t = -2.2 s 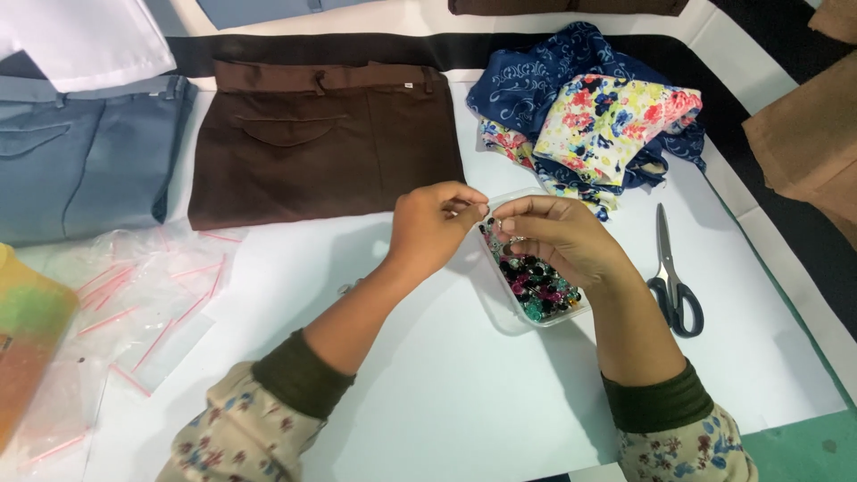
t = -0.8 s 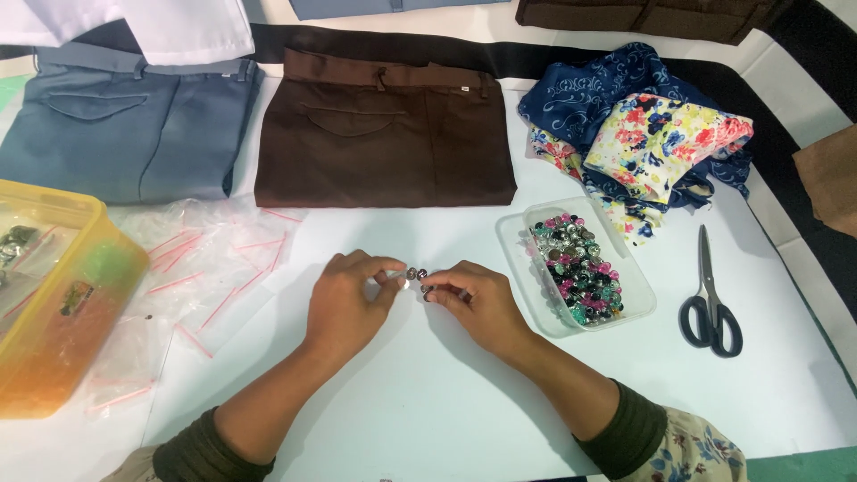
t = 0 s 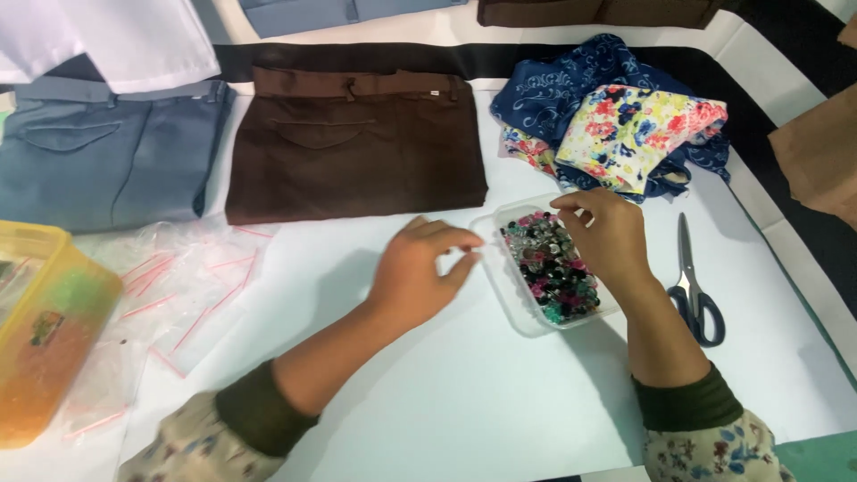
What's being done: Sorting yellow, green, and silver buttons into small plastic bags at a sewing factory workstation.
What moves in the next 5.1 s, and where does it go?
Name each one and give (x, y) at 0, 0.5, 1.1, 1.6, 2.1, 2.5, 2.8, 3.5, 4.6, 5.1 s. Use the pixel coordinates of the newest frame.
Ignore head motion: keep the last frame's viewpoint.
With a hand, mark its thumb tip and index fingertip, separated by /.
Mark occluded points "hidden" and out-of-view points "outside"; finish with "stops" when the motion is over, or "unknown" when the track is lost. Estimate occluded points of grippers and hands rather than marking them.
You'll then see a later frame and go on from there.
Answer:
bunch of silver buttons: (385, 288) (387, 288) (387, 288) (387, 288) (387, 288) (387, 288) (383, 295) (385, 299) hidden (369, 305)
left hand: (469, 259)/(478, 247) (539, 232)/(542, 238) (539, 231)/(539, 237) (544, 221)/(541, 224) (391, 267)/(386, 262) (368, 324)/(367, 322) (359, 315)/(360, 300) (362, 311)/(365, 294) (183, 283)/(184, 256) (187, 338)/(186, 316)
right hand: (569, 211)/(558, 201) (566, 237)/(562, 223) (572, 242)/(565, 235) (565, 231)/(563, 224) (465, 257)/(460, 262) (390, 312)/(390, 313) (401, 296)/(395, 294) (414, 298)/(396, 294) (303, 305)/(275, 302) (224, 322)/(224, 323)

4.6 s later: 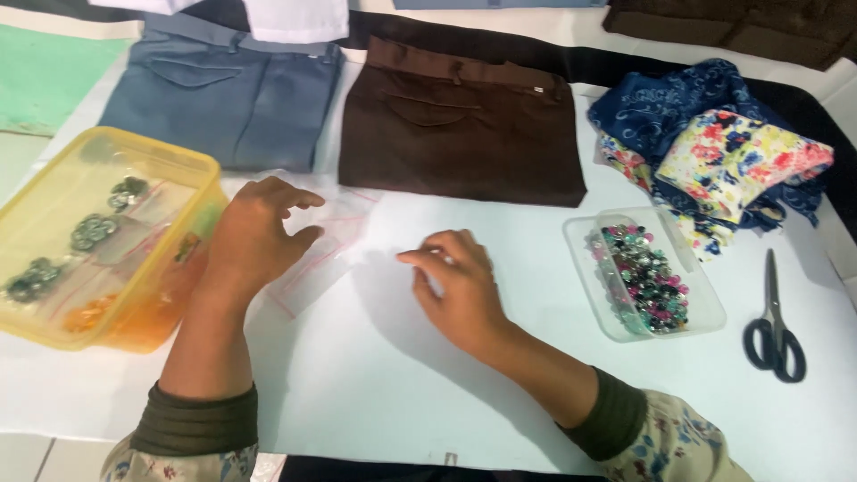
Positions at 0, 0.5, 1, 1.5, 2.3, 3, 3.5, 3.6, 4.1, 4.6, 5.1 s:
small clear zip bag: hidden (297, 277) (307, 225) (437, 214) (444, 242) (442, 255) (441, 251) (441, 252) (440, 249) (441, 251) (447, 257)
left hand: (312, 230)/(317, 205) (301, 283)/(301, 262) (343, 215)/(334, 180) (444, 201)/(443, 195) (443, 241)/(440, 243) (472, 270)/(456, 227) (466, 261)/(442, 213) (465, 261)/(441, 215) (464, 258)/(437, 218) (464, 260)/(440, 223) (472, 266)/(448, 222)
right hand: (422, 271)/(402, 263) (331, 274)/(330, 276) (347, 235)/(340, 194) (465, 203)/(461, 198) (453, 240)/(448, 238) (459, 244)/(453, 238) (491, 272)/(477, 262) (489, 271)/(479, 263) (490, 273)/(487, 270) (482, 280)/(477, 275) (476, 237)/(472, 219)

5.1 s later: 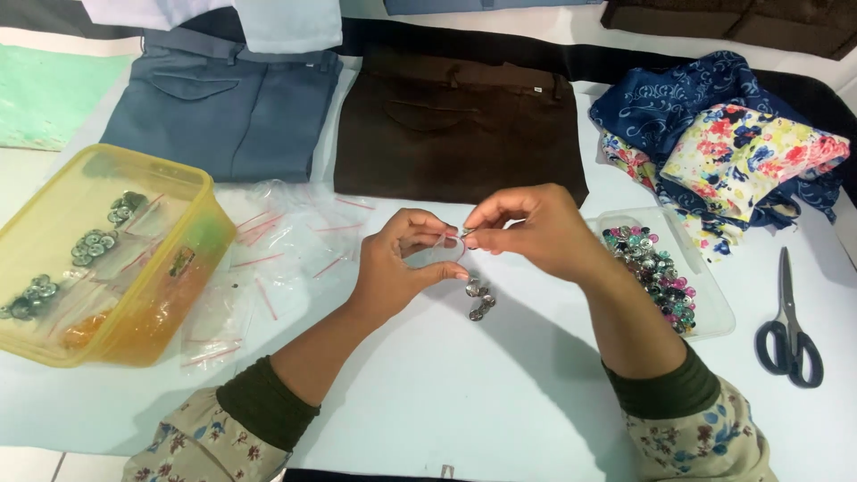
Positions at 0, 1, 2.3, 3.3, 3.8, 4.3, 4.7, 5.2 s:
bunch of silver buttons: (479, 299) (479, 299) (479, 299) hidden hidden (437, 273) (438, 273) (444, 277)
silver button: (475, 315) (475, 315) (475, 315) (475, 315) (475, 315) (475, 315) (474, 315) (481, 251)
left hand: (468, 274)/(442, 230) (466, 267)/(438, 228) (470, 267)/(444, 227) (467, 270)/(440, 223) (474, 278)/(450, 226) (452, 245)/(425, 210) (453, 248)/(426, 212) (460, 259)/(436, 216)
right hand: (471, 245)/(467, 226) (476, 297)/(467, 272) (479, 251)/(473, 237) (497, 279)/(487, 266) (461, 262)/(456, 246) (486, 318)/(471, 299) (481, 321)/(472, 316) (483, 254)/(478, 240)

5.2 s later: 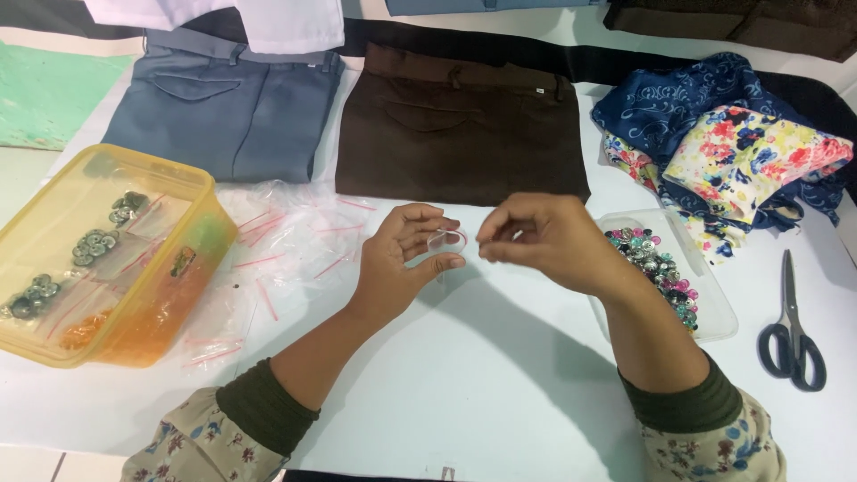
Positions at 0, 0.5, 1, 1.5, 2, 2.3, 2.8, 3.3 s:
small clear zip bag: (445, 258) (453, 272) (456, 269) (459, 264) (453, 270) (418, 286) (228, 294) (53, 254)
bunch of silver buttons: (445, 277) (450, 282) (455, 287) (458, 276) (454, 289) (413, 294) (209, 311) (35, 261)
silver button: (483, 250) (458, 255) hidden hidden hidden hidden hidden hidden
left hand: (463, 259)/(439, 215) (475, 276)/(462, 224) (459, 255)/(459, 221) (453, 237)/(458, 237) (444, 243)/(448, 235) (435, 308)/(427, 279) (248, 312)/(238, 290) (29, 253)/(37, 245)
right hand: (485, 254)/(481, 240) (461, 258)/(456, 245) (478, 268)/(465, 260) (471, 248)/(464, 231) (469, 240)/(461, 213) (434, 269)/(422, 238) (251, 277)/(247, 260) (92, 238)/(85, 255)

